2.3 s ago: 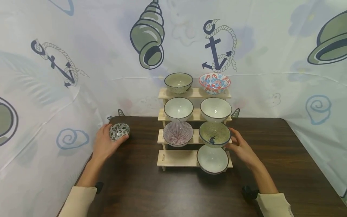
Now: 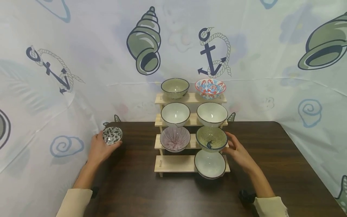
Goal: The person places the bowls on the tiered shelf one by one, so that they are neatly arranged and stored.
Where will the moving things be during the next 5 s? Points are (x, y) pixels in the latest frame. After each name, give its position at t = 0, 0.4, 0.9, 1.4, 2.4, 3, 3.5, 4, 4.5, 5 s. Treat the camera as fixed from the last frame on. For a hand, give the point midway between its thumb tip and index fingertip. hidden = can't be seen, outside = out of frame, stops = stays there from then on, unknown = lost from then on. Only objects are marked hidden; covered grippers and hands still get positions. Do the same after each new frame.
black and white floral bowl: (112, 136) (111, 137) (111, 138) (113, 141) (127, 159) (139, 167) (150, 172) (160, 176) (169, 176) (174, 172)
left hand: (107, 136) (106, 137) (106, 137) (107, 140) (123, 157) (135, 167) (145, 172) (156, 176) (165, 177) (169, 172)

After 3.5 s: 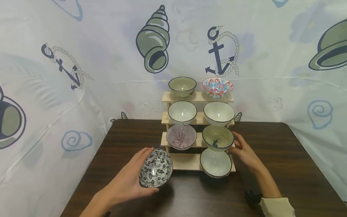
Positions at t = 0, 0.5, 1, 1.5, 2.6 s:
black and white floral bowl: (156, 168) (167, 172) (175, 173) (180, 170) hidden
left hand: (152, 168) (163, 173) (171, 174) (175, 169) unknown

